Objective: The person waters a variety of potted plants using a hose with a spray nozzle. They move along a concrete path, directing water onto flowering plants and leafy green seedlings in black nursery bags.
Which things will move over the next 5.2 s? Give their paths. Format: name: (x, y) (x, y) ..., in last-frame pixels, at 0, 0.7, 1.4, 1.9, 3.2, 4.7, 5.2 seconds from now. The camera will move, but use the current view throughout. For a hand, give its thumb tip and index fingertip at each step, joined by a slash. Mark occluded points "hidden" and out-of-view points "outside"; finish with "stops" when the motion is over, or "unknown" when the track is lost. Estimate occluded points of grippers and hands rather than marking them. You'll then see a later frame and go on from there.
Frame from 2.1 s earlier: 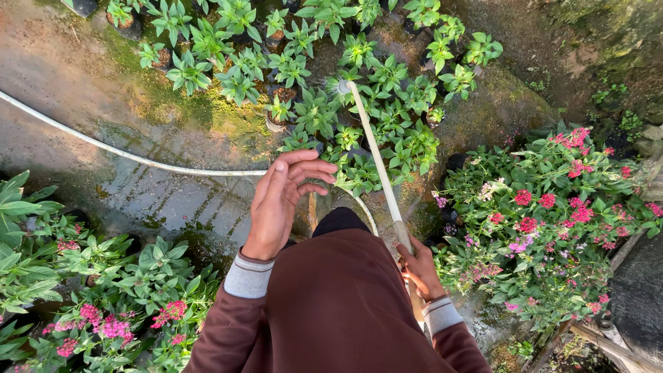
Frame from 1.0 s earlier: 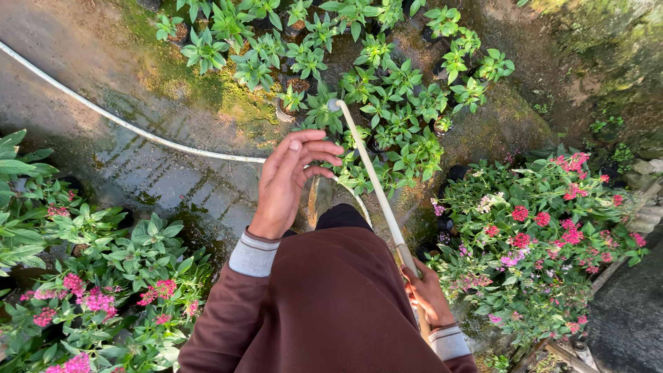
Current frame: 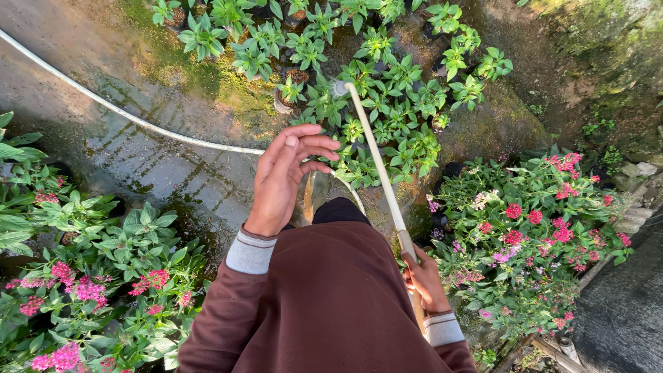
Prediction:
white hose spray wand: (387, 188) (398, 180) (360, 218) (380, 238) (323, 231) (334, 153) (288, 135)
left hand: (290, 137)/(319, 131) (267, 147)/(298, 138) (195, 211)/(225, 191) (239, 317)/(264, 289) outside/(163, 359) (146, 134)/(201, 115) outside/(35, 70)
right hand: (403, 253)/(404, 242) (407, 242)/(409, 232) (401, 292)/(401, 278) (417, 289)/(414, 283) (342, 264)/(343, 257) (345, 204)/(355, 189) (290, 186)/(299, 179)

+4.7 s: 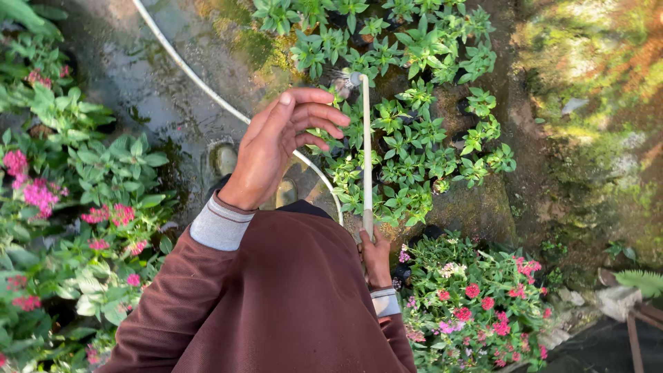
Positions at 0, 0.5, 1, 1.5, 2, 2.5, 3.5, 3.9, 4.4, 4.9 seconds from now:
white hose spray wand: (368, 176) (338, 142) (339, 136) (349, 131) (401, 93) (409, 99) (409, 96) (423, 93) (429, 93) (430, 90)
left hand: (282, 93)/(329, 99) outside outside outside outside outside outside outside outside outside
right hand: (359, 226)/(369, 216) (321, 188)/(328, 184) (325, 187)/(327, 188) (330, 182)/(339, 182) (374, 132)/(381, 137) (393, 137)/(395, 142) (392, 134)/(394, 138) (398, 133)/(400, 137) (405, 131)/(404, 135) (404, 125)/(408, 129)

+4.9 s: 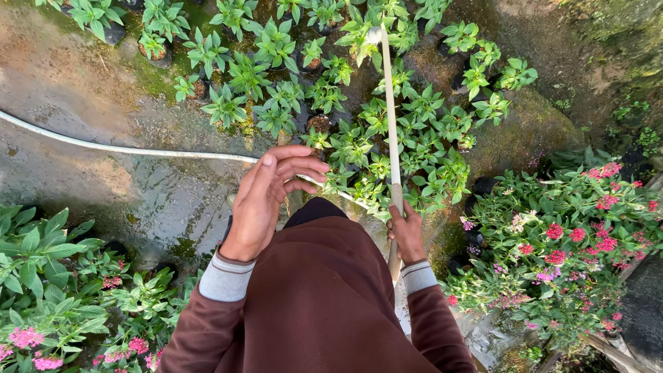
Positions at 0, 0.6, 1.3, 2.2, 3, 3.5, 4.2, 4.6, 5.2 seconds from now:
white hose spray wand: (394, 147) (409, 116) (408, 99) (424, 69) (433, 37) (427, 40) (402, 32) (396, 24) (398, 25)
left hand: (268, 155)/(309, 152) (251, 153)/(292, 149) (248, 137)/(290, 134) (297, 133)/(331, 135) (295, 124)/(329, 127) (292, 130)/(325, 133) (279, 137)/(314, 138) (269, 136)/(306, 137) (277, 135)/(312, 136)
right hand: (388, 202)/(395, 191) (398, 165)/(401, 159) (398, 146)/(403, 141) (411, 111)/(412, 109) (420, 71)/(421, 68) (412, 78)/(419, 76) (392, 76)/(393, 73) (386, 67)/(388, 67) (388, 66)/(394, 65)

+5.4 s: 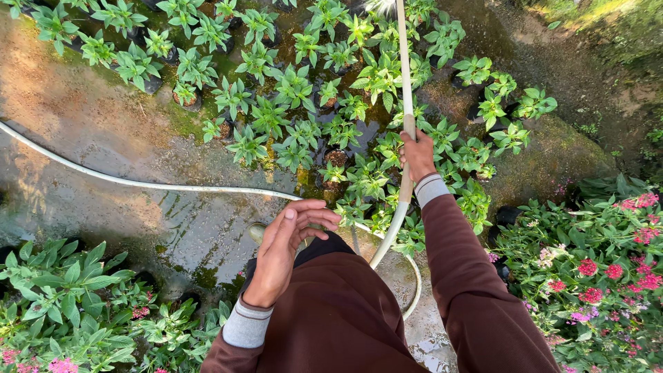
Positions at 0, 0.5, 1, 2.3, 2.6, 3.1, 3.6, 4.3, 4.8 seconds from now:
white hose spray wand: (406, 88) (397, 111) (393, 120) (377, 154) (375, 180) (375, 190) (374, 189) (370, 219) (348, 265)
left hand: (288, 209)/(323, 205) (298, 210)/(332, 206) (297, 212)/(332, 209) (300, 216)/(336, 210) (303, 214)/(337, 209) (288, 211)/(325, 203) (287, 216)/(322, 207) (263, 253)/(300, 241) (212, 332)/(252, 316)
right hand: (398, 125)/(404, 121) (392, 147)/(395, 141) (387, 157)/(387, 152) (379, 203)/(386, 192) (384, 233)/(390, 221) (386, 243)/(391, 230) (387, 242)/(391, 229) (382, 280)/(383, 266) (367, 324)/(372, 305)

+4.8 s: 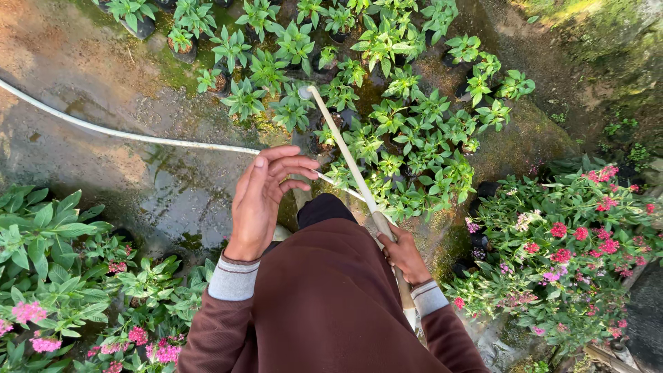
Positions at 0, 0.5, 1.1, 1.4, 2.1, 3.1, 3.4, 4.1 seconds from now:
white hose spray wand: (359, 181) (352, 197) (356, 200) (362, 206) (364, 206) (345, 197) (328, 193) (300, 191)
left hand: (260, 157)/(297, 152) (236, 226)/(273, 215) (249, 213)/(286, 201) (253, 208)/(288, 196) (255, 213)/(289, 197) (214, 220)/(253, 200) (175, 236)/(217, 213) (108, 263)/(151, 238)
right hand: (378, 234)/(380, 223) (365, 247)/(370, 234) (379, 253)/(379, 241) (387, 259)/(387, 246) (390, 254)/(390, 240) (373, 245)/(373, 229) (355, 238)/(355, 224) (328, 235)/(332, 217)

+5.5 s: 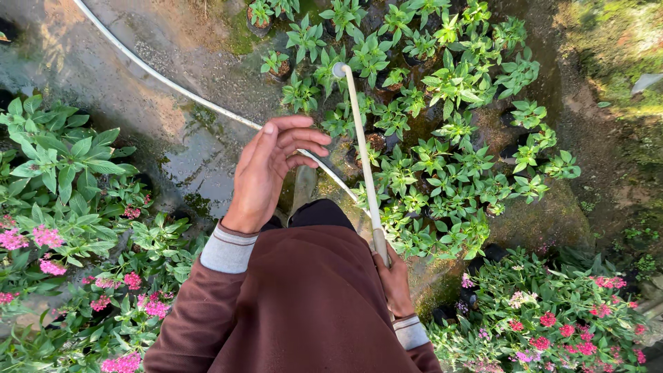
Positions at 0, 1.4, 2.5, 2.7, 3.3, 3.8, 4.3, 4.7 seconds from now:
white hose spray wand: (370, 189) (319, 142) (358, 86) (361, 74) outside outside outside outside
left hand: (268, 123)/(309, 123) outside outside outside outside outside outside outside
right hand: (372, 252)/(380, 237) (300, 196)/(312, 192) (322, 137)/(332, 138) (326, 118)/(337, 120) (289, 21)/(301, 34) outside outside outside

